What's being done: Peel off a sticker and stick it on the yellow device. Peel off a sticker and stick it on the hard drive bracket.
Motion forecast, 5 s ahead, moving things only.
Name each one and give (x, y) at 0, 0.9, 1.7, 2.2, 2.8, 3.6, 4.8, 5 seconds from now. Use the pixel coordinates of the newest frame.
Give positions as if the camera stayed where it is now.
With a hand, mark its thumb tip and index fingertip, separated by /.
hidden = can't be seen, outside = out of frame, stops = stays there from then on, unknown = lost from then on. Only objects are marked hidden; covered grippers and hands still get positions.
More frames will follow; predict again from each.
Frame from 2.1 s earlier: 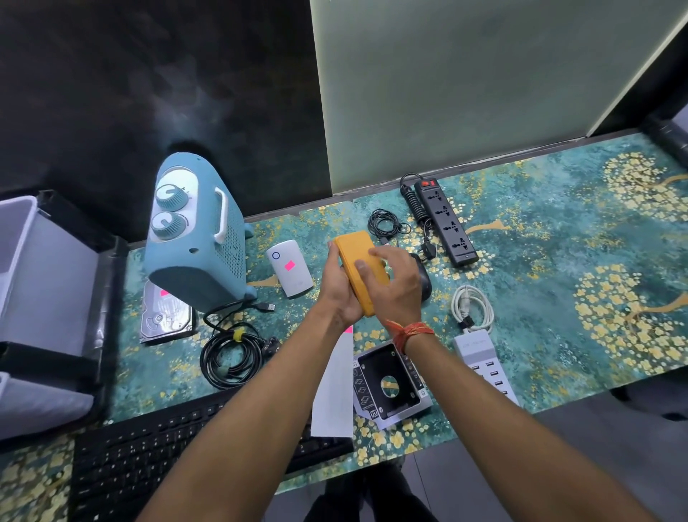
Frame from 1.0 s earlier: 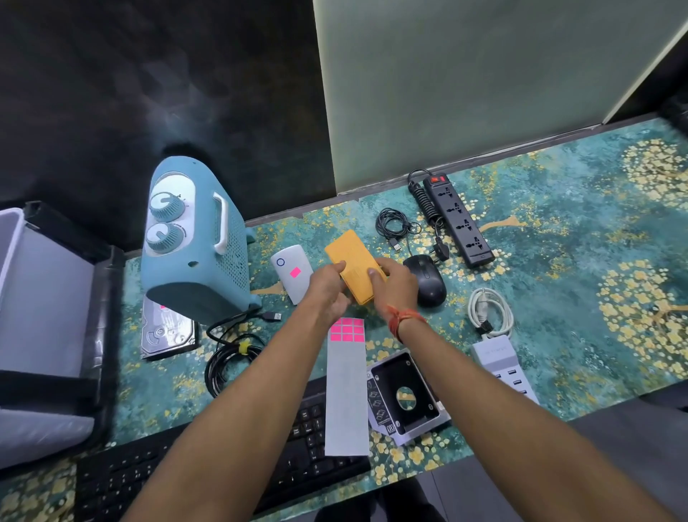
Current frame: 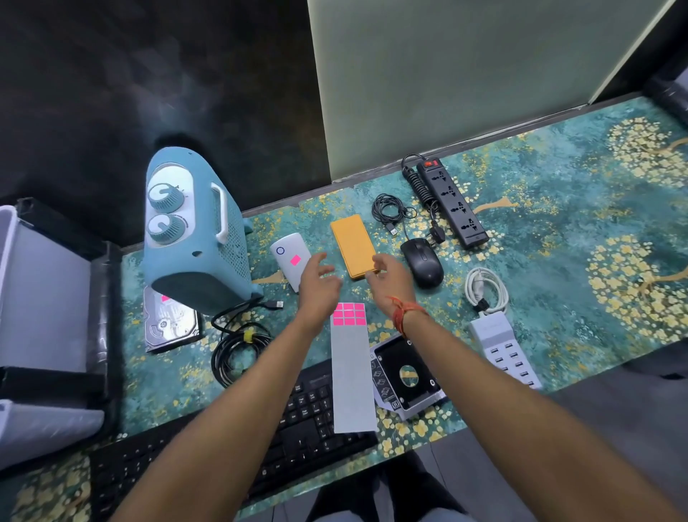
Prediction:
white sheet of pink stickers: (351, 367) (382, 361) (344, 383) (328, 379) stops
metal hard drive bracket: (406, 376) (406, 376) (406, 376) (406, 376) (410, 359) (396, 338) (406, 327) (411, 327)
small pink sticker: hidden hidden (400, 323) (427, 335) (454, 313) (415, 311) (407, 305) hidden
left hand: (336, 280)/(325, 257) (371, 319)/(370, 313) (328, 341)/(326, 331) (353, 356)/(292, 321) (452, 397)/(405, 316) (376, 325)/(414, 312) (387, 305)/(425, 303) (432, 324)/(406, 298)
right hand: (369, 275)/(372, 261) (374, 316)/(378, 307) (407, 321)/(405, 329) (437, 334)/(432, 343) (460, 308)/(456, 319) (418, 306)/(420, 312) (426, 292)/(436, 279) (448, 295)/(430, 306)

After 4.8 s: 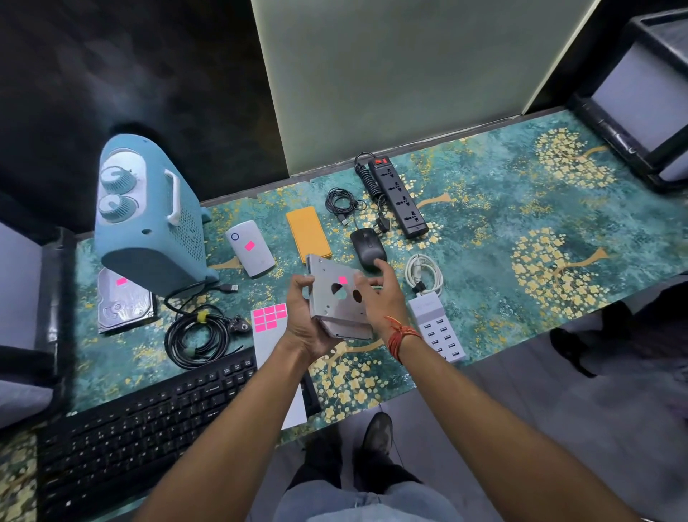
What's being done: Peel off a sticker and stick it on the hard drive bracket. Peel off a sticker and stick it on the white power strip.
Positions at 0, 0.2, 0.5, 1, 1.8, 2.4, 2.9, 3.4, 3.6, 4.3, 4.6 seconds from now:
white sheet of pink stickers: (273, 347) (273, 347) (273, 347) (273, 347) (279, 372) (313, 363) (373, 341) (404, 341) (408, 344) (386, 340) (381, 340)
metal hard drive bracket: (341, 298) (348, 300) (355, 310) (352, 329) (340, 338) (354, 334) stops
left hand: (322, 278)/(357, 277) (365, 297)/(347, 277) (373, 346)/(357, 279) (358, 333)/(331, 285) (291, 306)/(248, 314) (298, 305)/(293, 314) (358, 301)/(361, 305) (394, 303)/(403, 302) (399, 309)/(410, 310) (381, 302)/(390, 305) (376, 303)/(383, 306)
right hand: (359, 268)/(372, 259) (377, 270)/(365, 282) (381, 304)/(378, 308) (382, 329)/(380, 324) (334, 319)/(333, 310) (340, 316)/(343, 310) (378, 310)/(382, 306) (407, 300)/(405, 293) (410, 303)/(410, 300) (391, 297)/(392, 295) (390, 297)/(386, 296)

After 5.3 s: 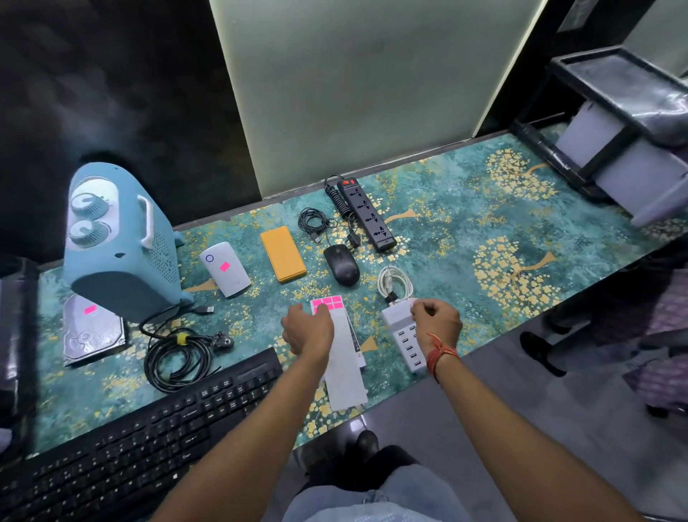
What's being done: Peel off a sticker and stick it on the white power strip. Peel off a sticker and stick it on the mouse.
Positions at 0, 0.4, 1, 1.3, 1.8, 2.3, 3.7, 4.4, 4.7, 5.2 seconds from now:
white sheet of pink stickers: (341, 353) (338, 346) (338, 346) (338, 346) (338, 346) (338, 346) (338, 353) (354, 337) (360, 335) (383, 329)
small pink sticker: (412, 305) (416, 315) (413, 317) (412, 318) (409, 320) hidden hidden hidden hidden hidden
left hand: (324, 306)/(314, 306) (415, 323)/(386, 324) (388, 299)/(418, 309) (387, 306)/(411, 313) (387, 305)/(411, 313) (390, 305)/(412, 315) (317, 297)/(300, 291) (340, 297)/(339, 294) (346, 293)/(345, 292) (352, 278)/(356, 278)
right hand: (419, 304)/(413, 310) (423, 318)/(420, 326) (415, 301)/(411, 307) (423, 315)/(425, 323) (418, 315)/(417, 313) (408, 316)/(410, 321) (380, 315)/(381, 301) (361, 297)/(369, 290) (361, 292)/(361, 287) (356, 275)/(356, 274)

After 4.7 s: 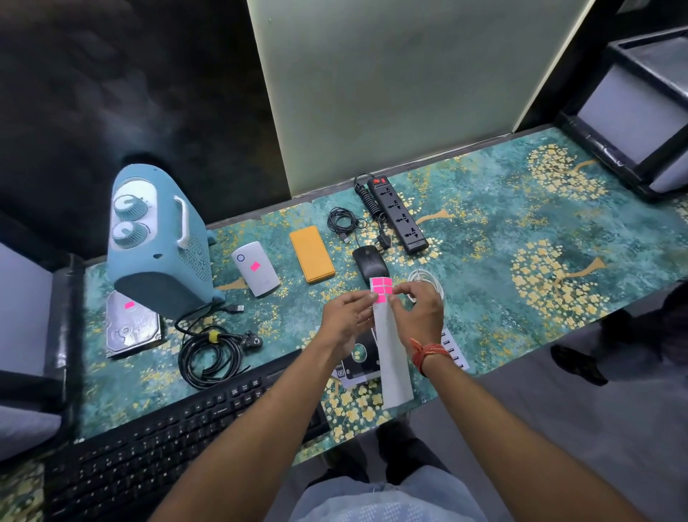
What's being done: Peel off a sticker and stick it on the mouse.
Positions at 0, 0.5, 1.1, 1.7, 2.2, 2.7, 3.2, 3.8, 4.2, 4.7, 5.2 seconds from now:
white sheet of pink stickers: (390, 342) (418, 333) (416, 318) (408, 318) (405, 315) (402, 314) (381, 326) (389, 325) stops
small pink sticker: hidden hidden hidden hidden hidden (375, 274) (390, 278) (376, 254) (373, 239) stops
left hand: (377, 298)/(375, 297) (383, 282)/(386, 282) (377, 274)/(380, 279) (370, 276)/(374, 278) (369, 279)/(372, 280) (371, 281)/(374, 285) (342, 300)/(346, 307) (374, 241)/(358, 255) (343, 228)/(378, 249) (358, 230)/(380, 235) (357, 229)/(383, 234)
right hand: (392, 297)/(392, 292) (387, 280)/(387, 278) (382, 277)/(380, 277) (376, 278)/(373, 278) (372, 279)/(372, 278) (378, 281)/(375, 282) (398, 276)/(395, 283) (383, 255)/(382, 263) (381, 237)/(379, 242) (385, 236)/(387, 240) (377, 232)/(380, 231)

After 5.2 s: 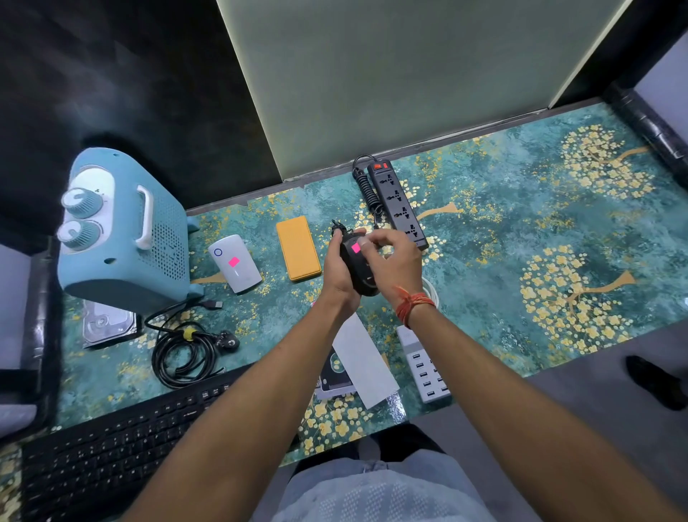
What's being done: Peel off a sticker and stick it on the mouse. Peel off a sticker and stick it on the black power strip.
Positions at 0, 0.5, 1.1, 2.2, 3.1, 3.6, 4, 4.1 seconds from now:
black wired mouse: (359, 262) (359, 266) (368, 241) (359, 266) stops
left hand: (341, 232)/(370, 240) (339, 231)/(372, 243) (348, 204)/(370, 227) (340, 307)/(326, 306) (366, 299)/(367, 288) (368, 299)/(367, 285) (373, 305)/(368, 283) (372, 306)/(363, 282)
right hand: (361, 240)/(364, 239) (360, 233)/(370, 236) (369, 237)/(365, 237) (366, 268)/(369, 268) (374, 292)/(374, 286) (375, 293)/(377, 286) (382, 289)/(383, 280) (380, 292)/(380, 281)

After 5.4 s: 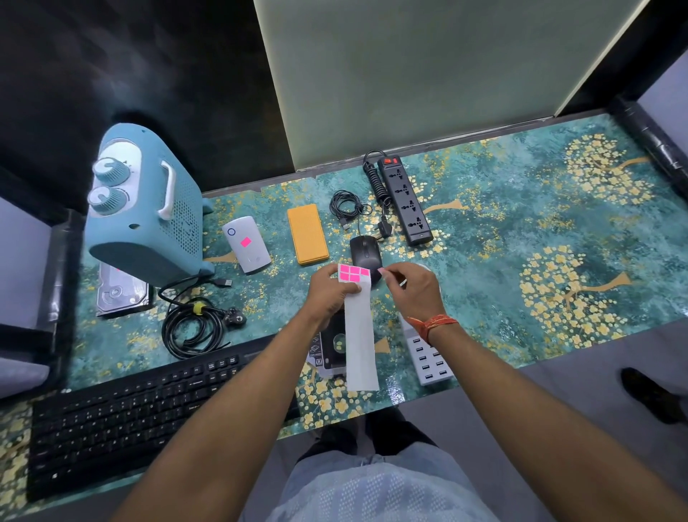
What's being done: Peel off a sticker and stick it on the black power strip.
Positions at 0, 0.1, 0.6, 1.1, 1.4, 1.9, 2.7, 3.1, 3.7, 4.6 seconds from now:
white sheet of pink stickers: (359, 328) (360, 331) (381, 337) stops
black power strip: (405, 200) (405, 200) (405, 200) (406, 199) (408, 194) (412, 198) (410, 205) (413, 204) (421, 197) (418, 209)
small pink sticker: (380, 270) (385, 269) (417, 234) (417, 210) (426, 195) (423, 199) (414, 216) (415, 215) hidden hidden
left hand: (359, 291)/(351, 275) (354, 295)/(342, 278) (377, 246)/(364, 231) (409, 203)/(414, 209) (409, 206)/(424, 211) (405, 211)/(408, 200) (403, 222)/(401, 210) (406, 221)/(415, 207) (436, 243)/(419, 209) (341, 264)/(329, 257)
right hand: (385, 270)/(386, 274) (389, 267)/(391, 273) (421, 229)/(418, 234) (420, 211)/(418, 215) (425, 201)/(425, 200) (426, 195)/(424, 202) (414, 210)/(419, 212) (416, 210)/(420, 215) (421, 213)/(416, 221) (389, 263)/(385, 261)

